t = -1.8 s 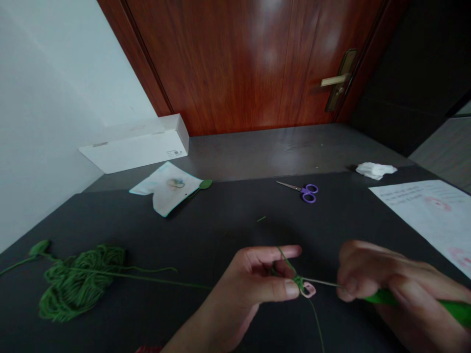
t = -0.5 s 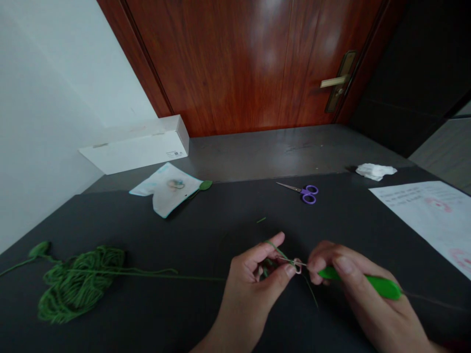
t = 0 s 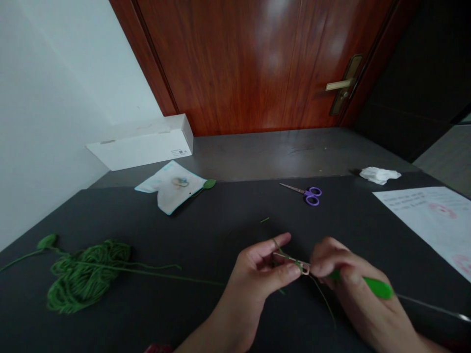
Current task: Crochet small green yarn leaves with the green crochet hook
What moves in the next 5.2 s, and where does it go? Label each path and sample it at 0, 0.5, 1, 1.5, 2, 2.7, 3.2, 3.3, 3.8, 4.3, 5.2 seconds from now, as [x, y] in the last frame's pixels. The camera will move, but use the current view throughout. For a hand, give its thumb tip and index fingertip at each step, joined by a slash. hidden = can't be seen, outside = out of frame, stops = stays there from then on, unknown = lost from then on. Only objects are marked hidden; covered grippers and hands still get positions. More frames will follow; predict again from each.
green crochet hook: [361, 282] [343, 265] [344, 264] [342, 263] [342, 262] [342, 262] [340, 260] stops
right hand: [344, 274]/[312, 279] [333, 243]/[315, 268] [333, 242]/[317, 268] [331, 241]/[317, 270] [329, 240]/[317, 269] [328, 240]/[318, 271] [327, 237]/[318, 270] stops

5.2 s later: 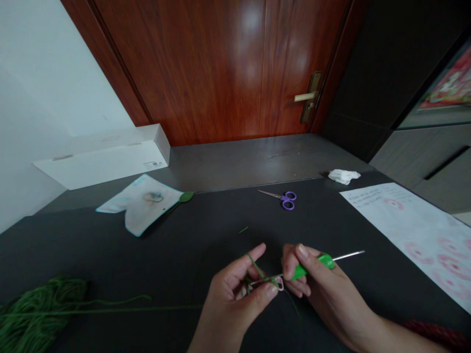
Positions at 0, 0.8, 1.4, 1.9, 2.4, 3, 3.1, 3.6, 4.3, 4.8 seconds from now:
green crochet hook: [305, 269] [306, 269] [324, 284] [311, 276] [299, 258] [311, 254] [312, 255] [320, 255] [322, 256] [339, 275]
green crochet piece with pink stitch marker: [274, 281] [275, 281] [271, 277] [275, 280] [278, 283] [288, 294] [289, 295] [291, 301] [289, 296] [281, 285]
left hand: [277, 282]/[266, 247] [276, 282]/[265, 246] [272, 276]/[260, 243] [275, 283]/[266, 249] [278, 288]/[269, 252] [284, 299]/[275, 258] [285, 300]/[276, 258] [287, 304]/[279, 262] [284, 299]/[275, 258] [279, 290]/[269, 253]
right hand: [295, 245]/[286, 280] [295, 245]/[286, 280] [299, 269]/[281, 294] [307, 264]/[278, 273] [294, 232]/[288, 265] [301, 227]/[300, 270] [302, 226]/[301, 269] [306, 225]/[309, 274] [309, 226]/[309, 271] [327, 255]/[311, 298]

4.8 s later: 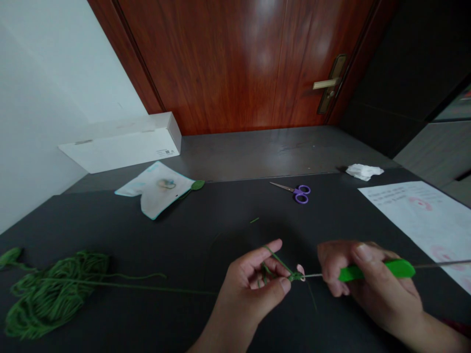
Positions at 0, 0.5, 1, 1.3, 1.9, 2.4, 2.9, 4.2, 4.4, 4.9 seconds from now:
green crochet hook: [366, 271] [370, 342] [312, 293] [419, 337] [325, 251] [320, 255] [326, 258] [302, 294] [307, 293] [313, 293]
green crochet piece with pink stitch marker: [296, 276] [282, 260] [290, 270] [293, 275] [289, 267] [280, 265] [280, 262] [292, 275] [291, 280] [290, 286]
left hand: [294, 280]/[283, 244] [281, 261]/[267, 232] [290, 277]/[282, 240] [286, 278]/[288, 283] [289, 272]/[288, 243] [281, 269]/[286, 242] [280, 264]/[277, 235] [291, 271]/[289, 247] [294, 282]/[287, 241] [293, 288]/[294, 281]
right hand: [352, 249]/[331, 290] [348, 347]/[296, 304] outside/[296, 317] [383, 337]/[325, 320] [314, 227]/[314, 255] [313, 228]/[306, 261] [319, 235]/[306, 264] [289, 317]/[288, 309] [305, 337]/[284, 306] outside/[326, 321]

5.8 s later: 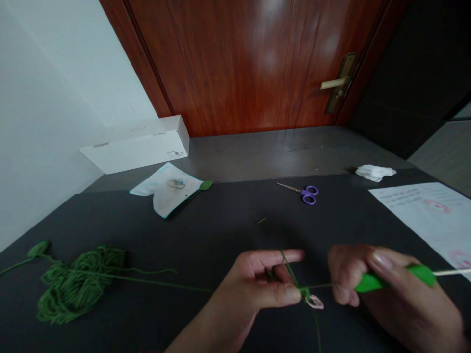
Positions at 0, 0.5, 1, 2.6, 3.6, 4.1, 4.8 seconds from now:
green crochet hook: [379, 280] [342, 263] [305, 282] [396, 304] [356, 265] [317, 290] [384, 272]
green crochet piece with pink stitch marker: [306, 295] [294, 263] [298, 271] [306, 303] [299, 283] [301, 276] [304, 295]
left hand: [307, 296]/[307, 257] [297, 268]/[298, 250] [301, 269]/[288, 236] [308, 308]/[315, 266] [303, 280]/[299, 247] [307, 285]/[293, 243] [307, 297]/[311, 259]
right hand: [369, 256]/[347, 299] [333, 241]/[316, 270] [317, 319]/[303, 305] [405, 290]/[364, 319] [347, 242]/[335, 283] [311, 311]/[296, 294] [375, 242]/[358, 285]

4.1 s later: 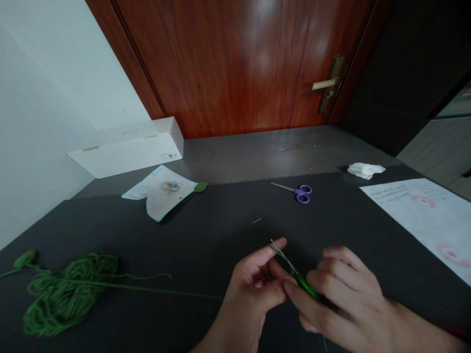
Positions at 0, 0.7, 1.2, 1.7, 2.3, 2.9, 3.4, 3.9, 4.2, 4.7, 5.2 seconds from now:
green crochet hook: [309, 288] [370, 268] [346, 270] [332, 260] stops
green crochet piece with pink stitch marker: [294, 276] [297, 295] [291, 272] stops
left hand: [299, 284]/[287, 243] [299, 296]/[303, 258] [292, 272]/[281, 237] [289, 272]/[281, 236] [290, 274]/[284, 238] [295, 274]/[282, 236] stops
right hand: [303, 310]/[289, 294] [362, 240]/[346, 282] [316, 262]/[308, 276] [298, 272]/[313, 269] [302, 275]/[314, 268] [298, 279]/[313, 274] stops

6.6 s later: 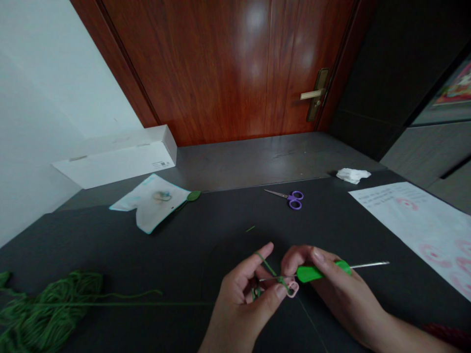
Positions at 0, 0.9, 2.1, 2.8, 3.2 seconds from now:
green crochet hook: [318, 272] [292, 289] [314, 263] [336, 265] [348, 269]
green crochet piece with pink stitch marker: [286, 285] [287, 284] [292, 287] [298, 297] [296, 295]
left hand: [288, 284]/[274, 246] [283, 282]/[272, 249] [293, 297]/[281, 258] [297, 309]/[288, 266] [295, 311]/[288, 264]
right hand: [309, 250]/[290, 279] [289, 315]/[278, 307] [306, 233]/[300, 270] [325, 229]/[322, 284] [332, 234]/[324, 289]

